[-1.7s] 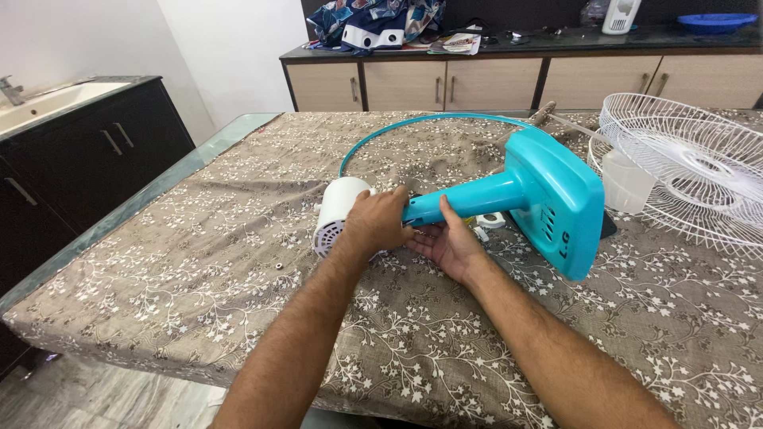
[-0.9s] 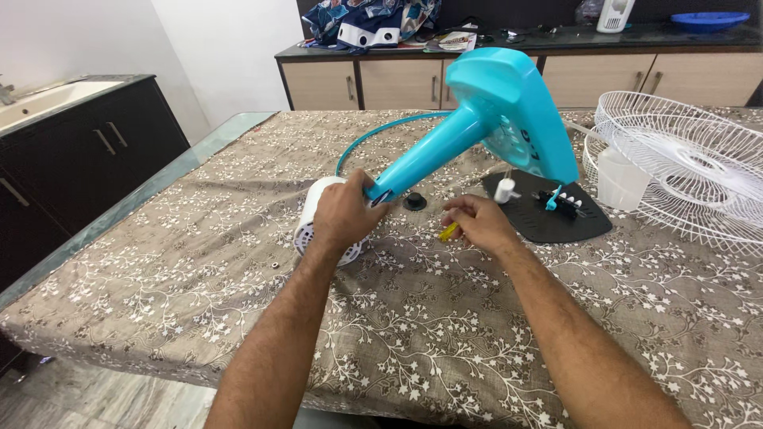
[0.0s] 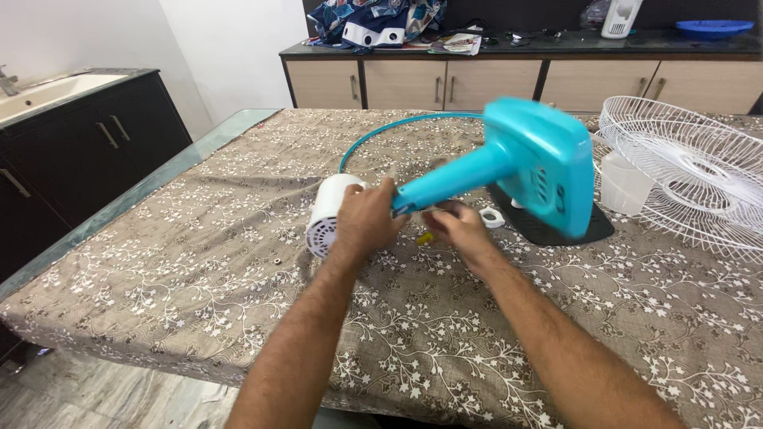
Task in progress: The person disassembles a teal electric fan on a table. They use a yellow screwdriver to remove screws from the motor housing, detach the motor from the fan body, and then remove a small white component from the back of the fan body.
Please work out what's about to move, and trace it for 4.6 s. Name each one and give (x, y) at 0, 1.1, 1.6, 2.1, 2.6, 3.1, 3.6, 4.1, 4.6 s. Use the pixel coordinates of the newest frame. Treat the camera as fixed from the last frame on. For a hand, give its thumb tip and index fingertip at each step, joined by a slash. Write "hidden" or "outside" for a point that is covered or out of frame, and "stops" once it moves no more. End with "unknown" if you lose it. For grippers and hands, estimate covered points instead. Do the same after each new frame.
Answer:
teal fan body with white motor: (477, 169) (477, 190) (479, 190) (479, 190) (479, 190) (478, 189) (481, 181) (478, 166) (476, 161)
yellow screwdriver: (426, 237) (452, 219) stops
left hand: (406, 216)/(394, 194) (281, 265)/(270, 254) (293, 246)/(283, 252) (425, 231)/(419, 227) (413, 222)/(414, 222) (406, 227)/(406, 192) (404, 227)/(397, 196) (401, 225)/(390, 196) (400, 224)/(388, 195)
right hand: (434, 209)/(428, 205) (435, 203)/(413, 213) (423, 222)/(409, 234) (431, 223)/(420, 224) (426, 222)/(417, 227) (426, 237)/(422, 237) (410, 217)/(405, 220) (411, 219)/(405, 217) (407, 218)/(401, 213)

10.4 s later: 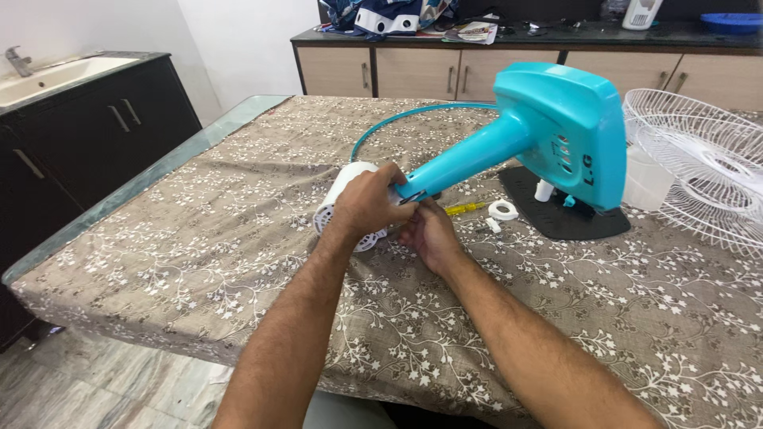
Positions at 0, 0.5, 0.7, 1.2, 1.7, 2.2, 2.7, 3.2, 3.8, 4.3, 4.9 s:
teal fan body with white motor: (489, 144) (483, 139) (484, 139) (482, 137) (482, 136) (478, 135) (479, 135) (487, 158) (506, 172) stops
yellow screwdriver: (463, 209) (463, 209) (463, 209) (463, 209) (463, 209) (463, 209) (463, 209) (449, 216) (460, 153) (422, 157) (418, 163)
right hand: (417, 203)/(408, 196) (414, 205)/(411, 197) (415, 200)/(404, 200) (415, 199)/(407, 200) (415, 200)/(405, 198) (412, 200)/(404, 196) (426, 193)/(422, 193) (459, 221)/(457, 214) (466, 159)/(464, 131) (425, 167)/(419, 140) (412, 161)/(417, 150)

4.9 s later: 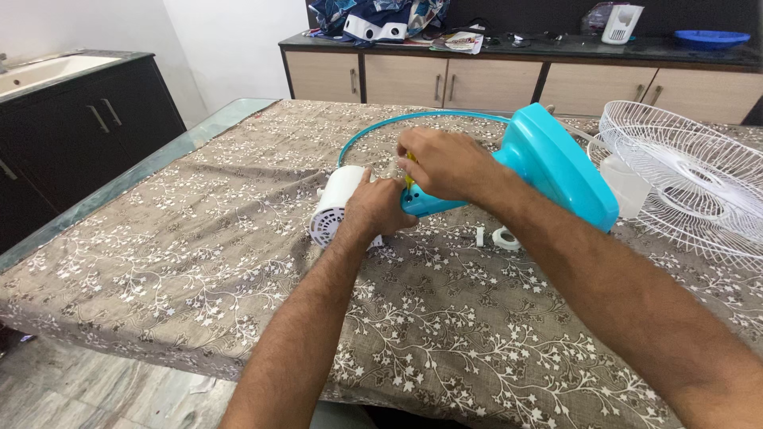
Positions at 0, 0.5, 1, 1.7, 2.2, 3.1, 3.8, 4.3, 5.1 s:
yellow screwdriver: (410, 170) (406, 180) (404, 181) (405, 180) (402, 177) (412, 187) (408, 185) (401, 186) (402, 185)
right hand: (401, 168)/(407, 157) (398, 176)/(417, 161) (402, 178)/(426, 162) (414, 169)/(413, 139) (402, 169)/(419, 159) (408, 178)/(429, 165) (413, 176)/(416, 162) (408, 175)/(406, 169) (414, 177)/(413, 171)

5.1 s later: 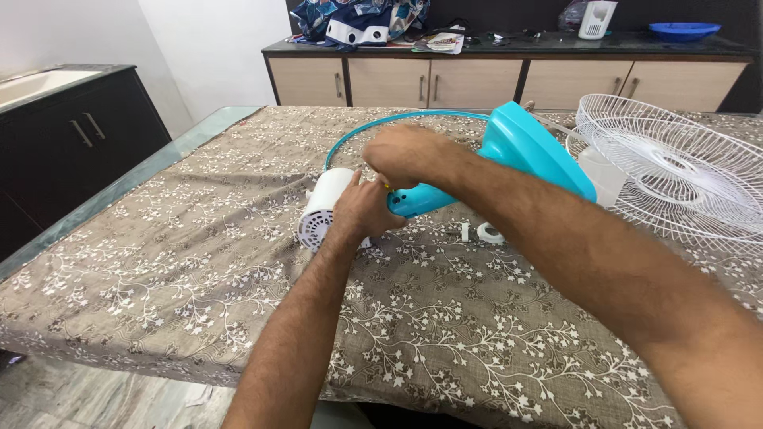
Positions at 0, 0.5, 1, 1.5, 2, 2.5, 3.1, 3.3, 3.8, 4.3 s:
yellow screwdriver: (387, 185) (391, 186) (392, 185) (391, 183) (390, 184) (395, 184) (398, 181) (402, 179) (397, 186) hidden
right hand: (401, 176)/(400, 171) (402, 178)/(391, 155) (399, 172)/(398, 165) (410, 172)/(402, 169) (398, 174)/(393, 160) (409, 174)/(406, 164) (407, 172)/(414, 162) (414, 171)/(417, 159) (409, 174)/(406, 165) (410, 175)/(411, 173)

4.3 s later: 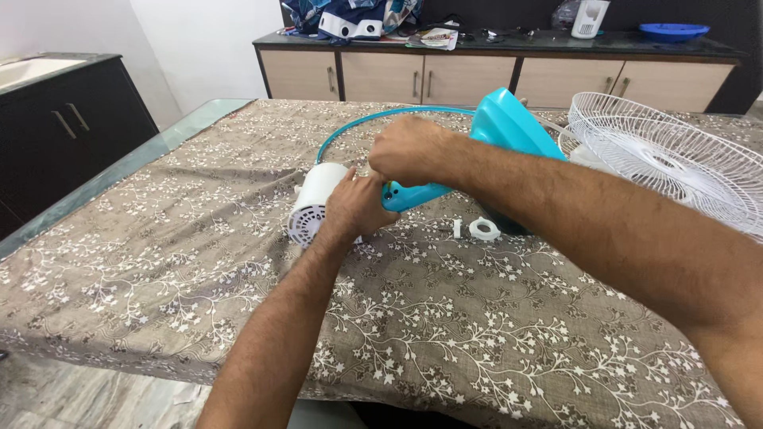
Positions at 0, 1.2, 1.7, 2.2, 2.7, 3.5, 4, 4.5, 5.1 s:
teal fan body with white motor: (465, 167) (456, 174) (453, 173) (461, 167) (471, 186) (474, 186) (470, 188) (468, 187) (474, 187)
yellow screwdriver: hidden (437, 147) (458, 228) (450, 205) (431, 161) (390, 176) (424, 153) (424, 251) (431, 242)
small white plastic pin: (457, 228) (457, 228) hidden hidden hidden hidden (396, 179) stops
left hand: (394, 219)/(385, 187) (397, 210)/(388, 182) (422, 243)/(415, 244) (424, 212)/(395, 187) (401, 223)/(393, 187) (394, 225)/(385, 191) (404, 193)/(382, 182) (397, 189)/(404, 171) (382, 201)/(382, 187)
right hand: (403, 172)/(404, 169) (445, 152)/(431, 140) (451, 241)/(464, 228) (432, 212)/(440, 203) (412, 168)/(422, 155) (384, 186)/(392, 173) (402, 157)/(423, 174) (427, 244)/(435, 232) (413, 179)/(394, 166)

